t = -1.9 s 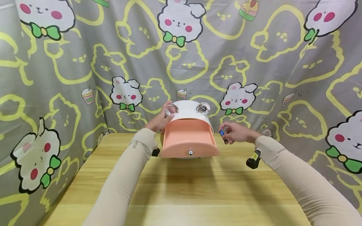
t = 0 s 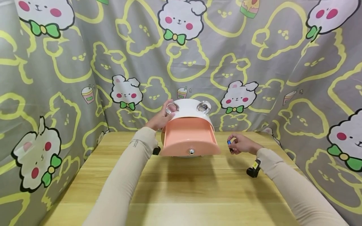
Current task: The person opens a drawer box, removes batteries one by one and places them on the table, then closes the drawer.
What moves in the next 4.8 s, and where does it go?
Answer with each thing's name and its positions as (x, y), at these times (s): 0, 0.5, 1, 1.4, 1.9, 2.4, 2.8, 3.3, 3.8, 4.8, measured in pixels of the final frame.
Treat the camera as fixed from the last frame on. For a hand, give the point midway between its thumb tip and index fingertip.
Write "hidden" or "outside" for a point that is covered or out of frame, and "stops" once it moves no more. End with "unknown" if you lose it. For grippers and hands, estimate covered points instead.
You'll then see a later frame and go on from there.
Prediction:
blue and black battery: (230, 145) (231, 149) (232, 152) (232, 154) (233, 159) (235, 162) stops
right hand: (229, 145) (230, 148) (232, 151) (232, 154) (232, 159) stops

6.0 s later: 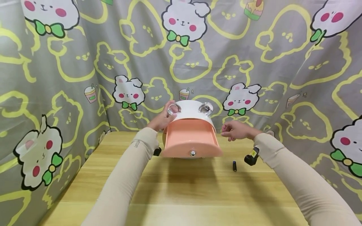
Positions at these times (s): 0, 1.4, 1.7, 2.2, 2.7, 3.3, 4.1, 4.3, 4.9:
right hand: (224, 135) (197, 144) (196, 146) (198, 150) (200, 153) (203, 153) stops

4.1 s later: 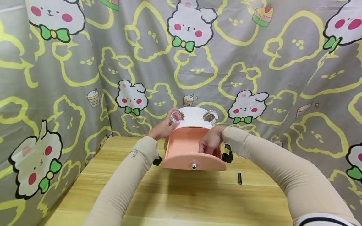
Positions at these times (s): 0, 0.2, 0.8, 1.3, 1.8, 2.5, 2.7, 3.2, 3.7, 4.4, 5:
gold and black battery: hidden hidden hidden hidden hidden (206, 151) (204, 150) (200, 148) (202, 144) (203, 140) (207, 138)
right hand: (208, 165) (207, 164) (207, 164) (207, 164) (209, 162) (204, 154) (203, 153) (200, 146) (201, 143) (202, 140) (206, 136)

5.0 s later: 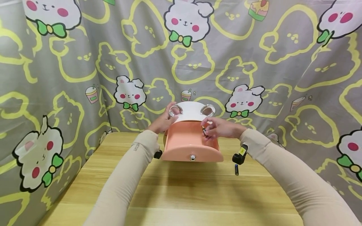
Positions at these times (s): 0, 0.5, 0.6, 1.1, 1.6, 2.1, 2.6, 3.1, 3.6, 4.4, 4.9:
gold and black battery: (205, 132) (213, 131) (215, 131) (223, 136) (230, 140) (233, 146) (236, 153) (241, 159) (244, 166) (242, 173) hidden
right hand: (204, 130) (211, 130) (213, 130) (221, 135) (228, 138) (231, 144) (235, 151) (240, 156) (244, 164) (242, 172) (239, 168)

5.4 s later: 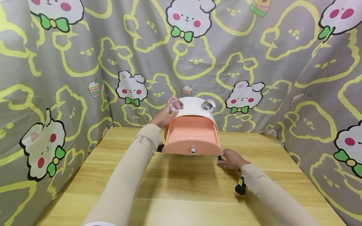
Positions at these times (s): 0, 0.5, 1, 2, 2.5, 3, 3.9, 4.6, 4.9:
blue and black battery: (219, 158) (230, 162) stops
pink drawer: (192, 139) (192, 139) (192, 139) (192, 139) (193, 139) (193, 135) (192, 127) (192, 124) (192, 124)
right hand: (219, 159) (230, 165) (230, 165) (213, 171) (195, 154) (194, 148) (192, 133) (192, 128) (193, 128)

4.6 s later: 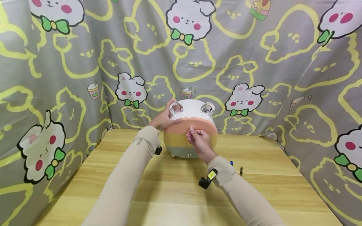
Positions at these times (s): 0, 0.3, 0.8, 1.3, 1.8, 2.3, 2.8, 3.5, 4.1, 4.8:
yellow drawer: (186, 141) (186, 141) (186, 141) (190, 141) (191, 141) (190, 142) (191, 145) (191, 149) (191, 153) (191, 152)
right hand: (192, 130) (192, 131) (193, 143) (189, 144) (190, 143) (191, 146) (191, 151) (192, 159) (192, 164) (198, 162)

